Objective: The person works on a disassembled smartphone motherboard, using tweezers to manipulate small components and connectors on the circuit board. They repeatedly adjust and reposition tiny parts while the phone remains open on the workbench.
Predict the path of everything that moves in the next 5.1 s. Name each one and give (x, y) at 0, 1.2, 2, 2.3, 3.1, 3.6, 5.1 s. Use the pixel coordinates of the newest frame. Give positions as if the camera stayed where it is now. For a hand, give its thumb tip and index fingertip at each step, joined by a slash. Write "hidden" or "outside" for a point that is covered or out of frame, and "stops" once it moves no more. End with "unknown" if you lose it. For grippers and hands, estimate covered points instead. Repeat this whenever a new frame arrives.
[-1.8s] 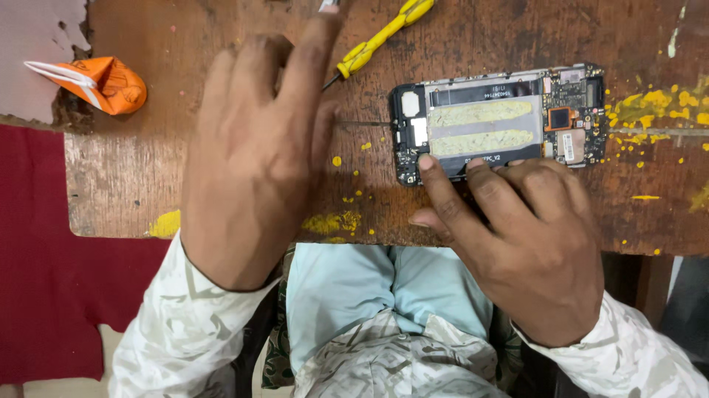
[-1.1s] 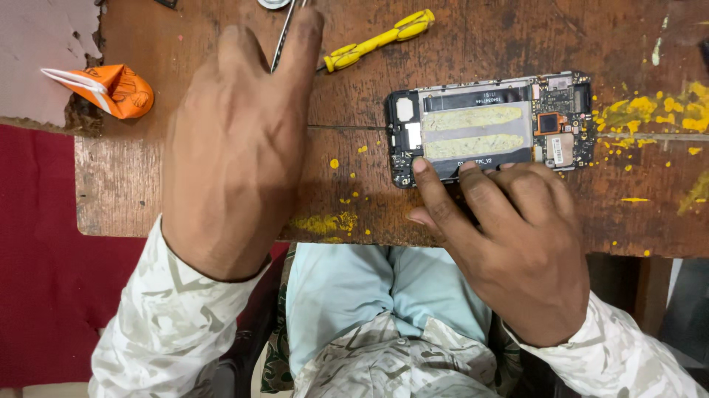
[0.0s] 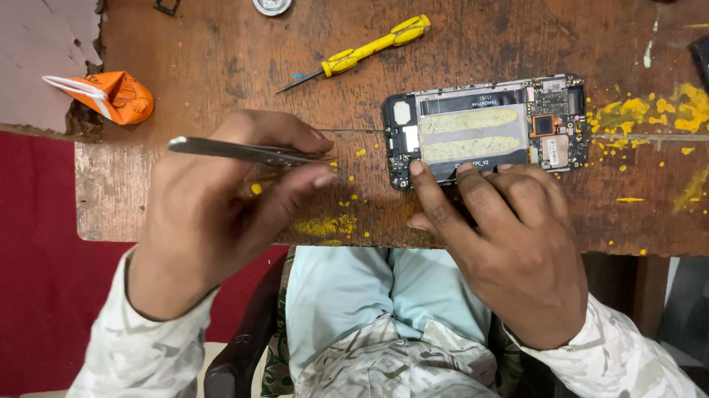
metal tweezers: (253, 153) (306, 183) (300, 181) (301, 182) (296, 179) (301, 185) (297, 186)
left hand: (326, 173)/(309, 147) (370, 183)/(363, 165) (373, 183)/(365, 161) (370, 184)/(360, 164) (369, 186)/(358, 162) (372, 184)/(365, 166) (369, 192)/(368, 168)

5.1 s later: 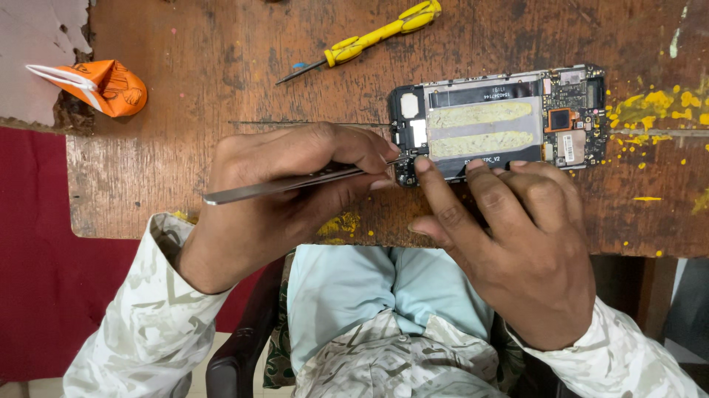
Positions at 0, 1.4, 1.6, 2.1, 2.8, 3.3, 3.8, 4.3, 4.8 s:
metal tweezers: (299, 182) (303, 201) (302, 201) (296, 193) (296, 199) (295, 201) (300, 197) (301, 198) (305, 212)
left hand: (375, 188)/(373, 163) (374, 197)/(377, 176) (369, 198)/(372, 180) (374, 190)/(370, 171) (367, 197)/(370, 180) (360, 196)/(368, 181) (377, 196)/(373, 171) (379, 196)/(375, 171) (373, 197)/(383, 179)

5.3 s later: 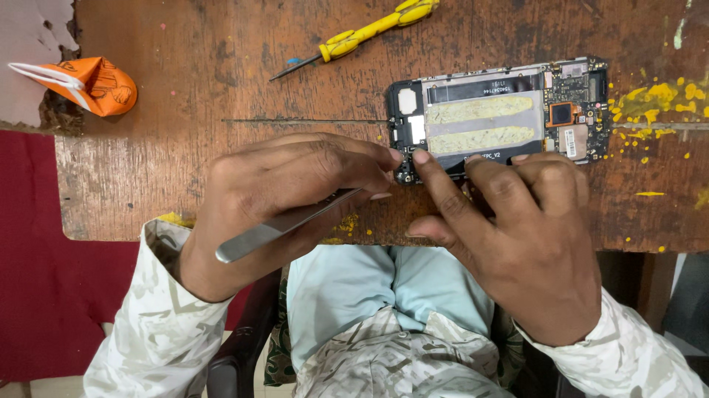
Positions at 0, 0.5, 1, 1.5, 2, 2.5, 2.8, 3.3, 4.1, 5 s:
right hand: (414, 236)/(422, 165) (422, 196)/(439, 162) (430, 182)/(430, 161) (432, 170)/(448, 157) (433, 171)/(449, 162) (436, 171)/(449, 159) (435, 168)/(450, 159) (436, 171)/(447, 159) stops

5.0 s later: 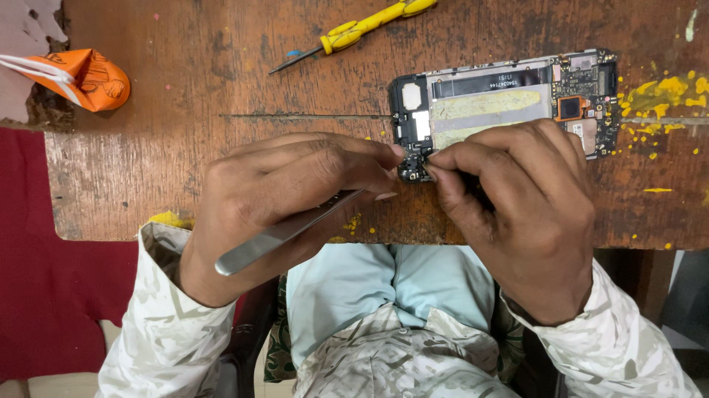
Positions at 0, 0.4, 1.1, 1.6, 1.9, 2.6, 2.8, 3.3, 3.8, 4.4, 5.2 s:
metal tweezers: (305, 221) (302, 223) (302, 227) (300, 228) (299, 227) (299, 227) (299, 228) (298, 229) (295, 233) (296, 235) (293, 242)

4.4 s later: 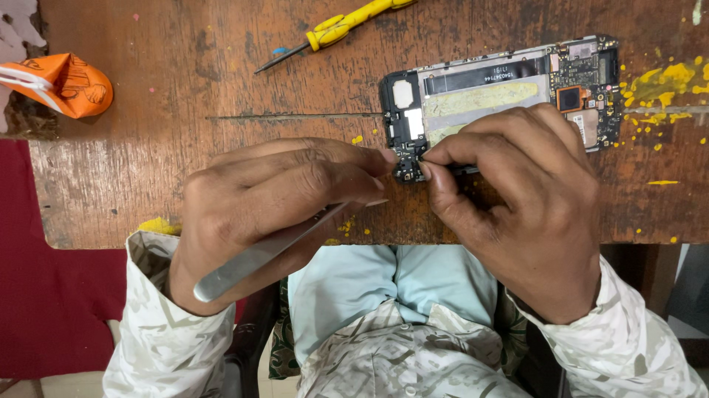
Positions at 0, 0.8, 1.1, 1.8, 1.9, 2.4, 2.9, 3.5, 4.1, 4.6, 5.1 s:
metal tweezers: (288, 238) (286, 246) (288, 253) (289, 252) (289, 252) (289, 243) (304, 244) (310, 239) (307, 225) stops
left hand: (362, 196)/(369, 189) (364, 196)/(375, 188) (360, 199)/(373, 190) (360, 194)/(375, 188) (357, 197)/(375, 188) (358, 192)/(373, 187) (353, 197)/(375, 185) (343, 206)/(374, 192) (362, 190)/(370, 163) stops
right hand: (432, 169)/(445, 160) (431, 166)/(446, 159) (431, 164)/(445, 158) (427, 164)/(447, 157) (426, 166)/(446, 156) (430, 165)/(447, 156) (429, 163)/(445, 153) (428, 164)/(445, 151) (431, 180)/(423, 152) (426, 176)/(436, 146) (429, 178)/(437, 156)

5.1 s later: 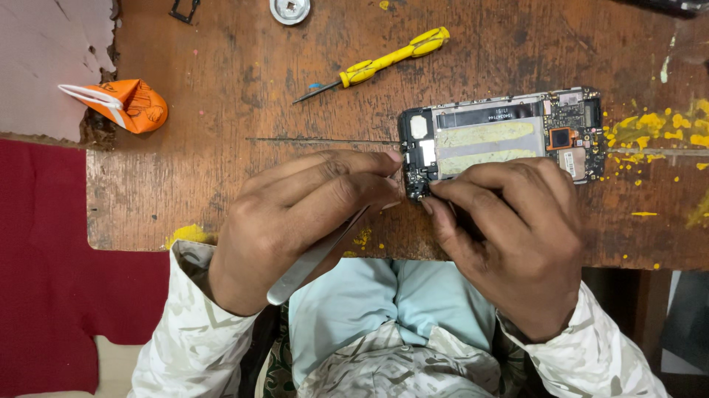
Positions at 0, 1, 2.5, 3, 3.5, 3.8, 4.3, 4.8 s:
metal tweezers: (329, 244) (329, 252) (322, 263) stops
left hand: (375, 212)/(385, 188) (386, 227)/(387, 205) (376, 222)/(393, 212) (374, 220)/(388, 211) (377, 219)/(391, 209) (369, 221)/(389, 211) stops

